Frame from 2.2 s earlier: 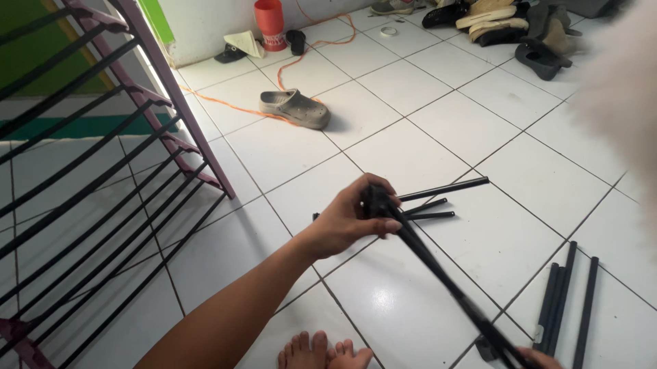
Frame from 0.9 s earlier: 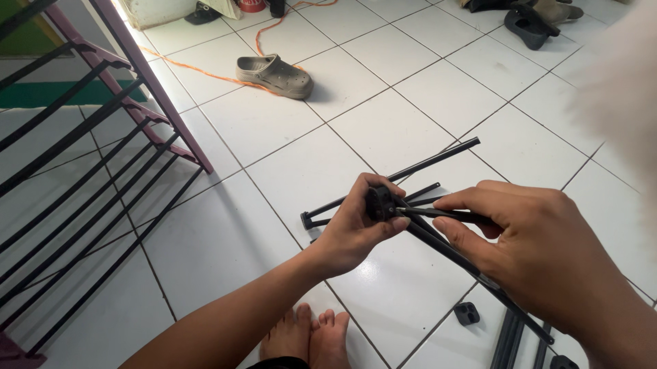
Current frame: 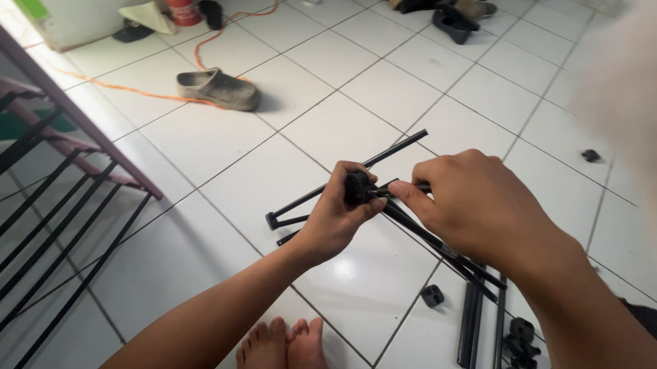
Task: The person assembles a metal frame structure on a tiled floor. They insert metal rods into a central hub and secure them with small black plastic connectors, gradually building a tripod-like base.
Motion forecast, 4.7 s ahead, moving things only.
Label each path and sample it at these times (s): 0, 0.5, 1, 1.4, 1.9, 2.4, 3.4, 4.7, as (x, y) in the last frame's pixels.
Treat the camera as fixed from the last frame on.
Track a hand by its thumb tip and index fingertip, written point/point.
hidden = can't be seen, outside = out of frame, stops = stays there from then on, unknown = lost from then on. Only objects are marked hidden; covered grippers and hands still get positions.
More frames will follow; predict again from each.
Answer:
black rod frame with plastic hub: (358, 189) (376, 199) (374, 193) (374, 199) stops
black-handled metal hand tool: (409, 189) (429, 198) (427, 193) (428, 200) (421, 198) (418, 195) (409, 202) (403, 211)
left hand: (383, 203)/(369, 180) (402, 213)/(387, 192) (402, 210)/(386, 188) (401, 213)/(385, 193) (394, 210)/(380, 190) (392, 208)/(378, 189) (400, 212)/(383, 187) (395, 214)/(379, 188)
right hand: (395, 195)/(426, 207) (410, 195)/(450, 223) (403, 196)/(444, 220) (405, 197)/(444, 223) (403, 199)/(437, 224) (395, 198)/(432, 218) (405, 199)/(417, 228) (416, 221)/(415, 210)

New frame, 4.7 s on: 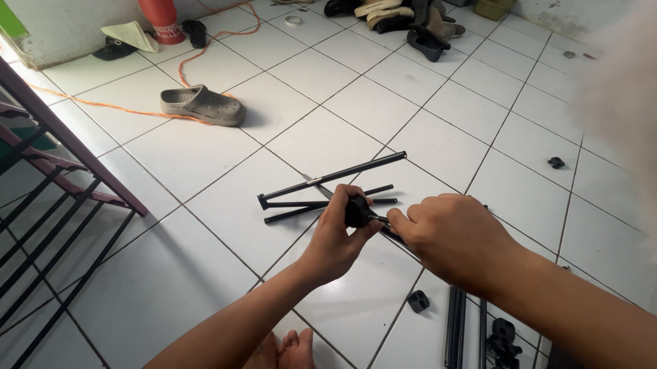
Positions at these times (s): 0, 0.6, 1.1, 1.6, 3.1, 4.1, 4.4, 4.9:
right hand: (401, 232)/(400, 221) (386, 225)/(419, 242) (381, 233)/(412, 231) (384, 224)/(416, 244) (376, 231)/(404, 228) (380, 221)/(408, 243) (379, 225)/(408, 240) (385, 235)/(399, 224)

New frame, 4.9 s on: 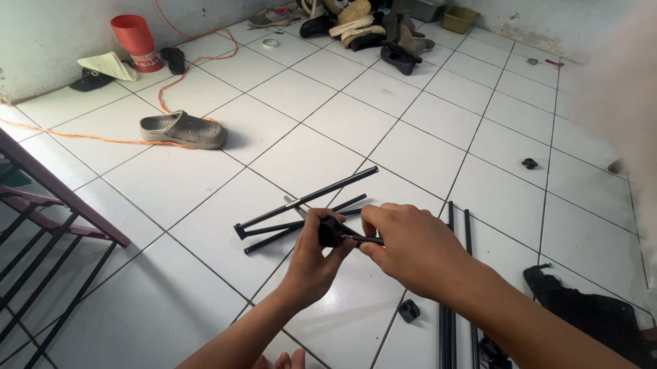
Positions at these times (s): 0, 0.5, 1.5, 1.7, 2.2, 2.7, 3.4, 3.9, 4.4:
black-handled metal hand tool: (370, 240) (365, 223) (366, 238) (365, 236) (364, 235) (363, 234) (358, 225) (364, 229) (362, 239)
right hand: (363, 251)/(376, 239) (351, 228)/(370, 245) (351, 240)/(363, 255) (347, 235)/(362, 259) (347, 237)/(358, 243) (348, 240)/(357, 241) (345, 235)/(354, 239) (344, 235)/(355, 238) (344, 238)/(350, 232)

